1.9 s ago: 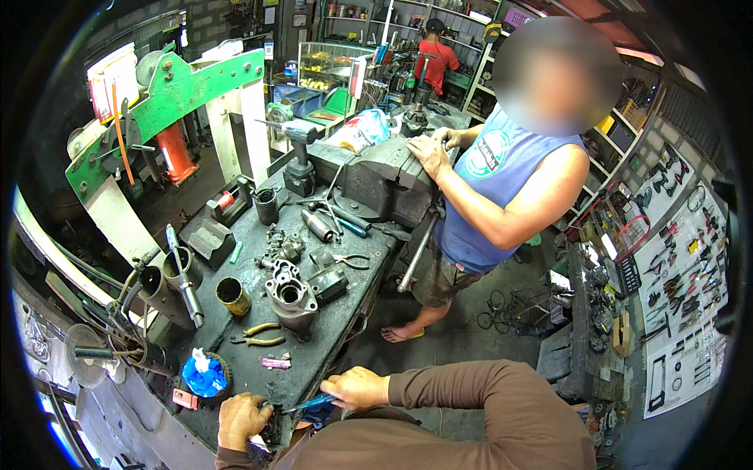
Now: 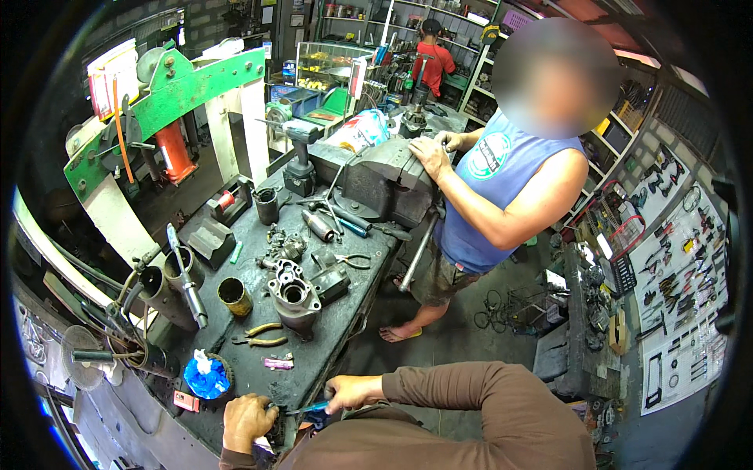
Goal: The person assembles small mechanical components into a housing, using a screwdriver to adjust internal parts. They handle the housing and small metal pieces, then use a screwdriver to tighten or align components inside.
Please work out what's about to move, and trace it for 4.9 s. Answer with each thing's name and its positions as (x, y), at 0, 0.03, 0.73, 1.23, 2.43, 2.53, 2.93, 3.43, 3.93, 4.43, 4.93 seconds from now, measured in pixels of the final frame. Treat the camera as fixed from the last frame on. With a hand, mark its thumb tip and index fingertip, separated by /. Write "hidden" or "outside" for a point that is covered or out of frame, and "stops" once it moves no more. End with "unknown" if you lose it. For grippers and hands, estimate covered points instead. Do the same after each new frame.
grey metal end housing: (272, 434) (272, 434) (273, 430) (272, 428) (271, 428) (273, 427) (271, 427) (269, 419) stops
left hand: (277, 410)/(267, 406) (277, 410)/(267, 405) (277, 406)/(267, 402) (276, 405)/(266, 402) (274, 405)/(263, 404) (274, 405)/(263, 405) (270, 406)/(261, 397) (251, 408)/(232, 388) (241, 397)/(233, 402) (236, 400)/(242, 409) (243, 404)/(247, 416)

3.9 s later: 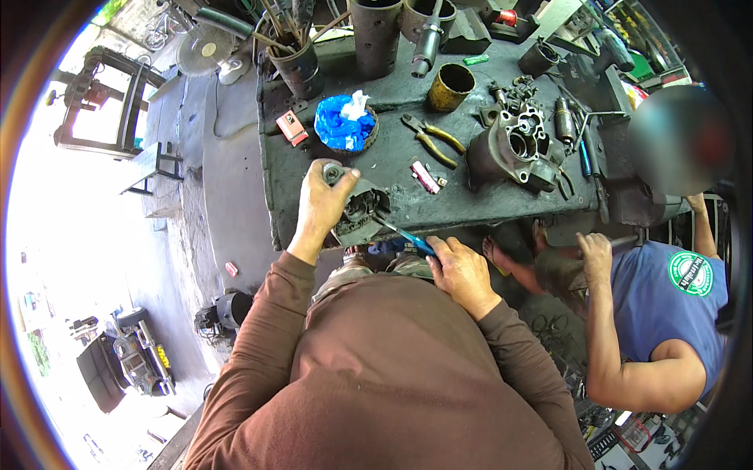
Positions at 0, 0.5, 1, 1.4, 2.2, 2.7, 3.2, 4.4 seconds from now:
blue-handled screwdriver: (409, 237) (402, 240) (404, 250) (402, 254) (426, 233) (420, 235) (428, 221) (425, 216)
grey metal end housing: (359, 213) (360, 212) (358, 210) (358, 210) (380, 172) (371, 188) (379, 190) (380, 187)
left hand: (354, 172)/(338, 169) (345, 171)/(340, 183) (348, 180)/(338, 194) (347, 181)/(338, 195) (330, 163)/(338, 155) (365, 190)/(343, 155) (372, 189)/(364, 155) (384, 173)/(374, 154)
right hand: (429, 260)/(432, 241) (415, 265)/(424, 246) (415, 269)/(424, 266) (415, 267)/(420, 274) (434, 253)/(440, 253) (429, 249)/(437, 248) (435, 239)/(447, 238) (436, 233)/(449, 235)

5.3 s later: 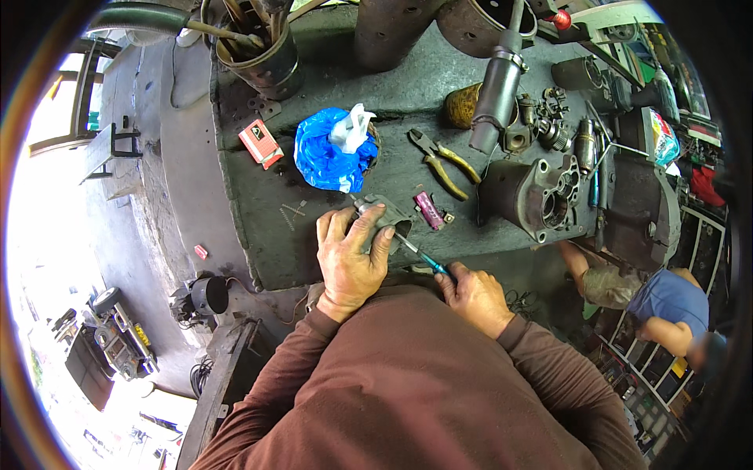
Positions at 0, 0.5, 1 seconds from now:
blue-handled screwdriver: (427, 258) (427, 259) (462, 267)
left hand: (390, 230)/(380, 208) (392, 221)/(381, 201) (381, 213)/(360, 172)
right hand: (438, 276)/(452, 281) (433, 265)/(434, 285) (454, 291)/(456, 289)

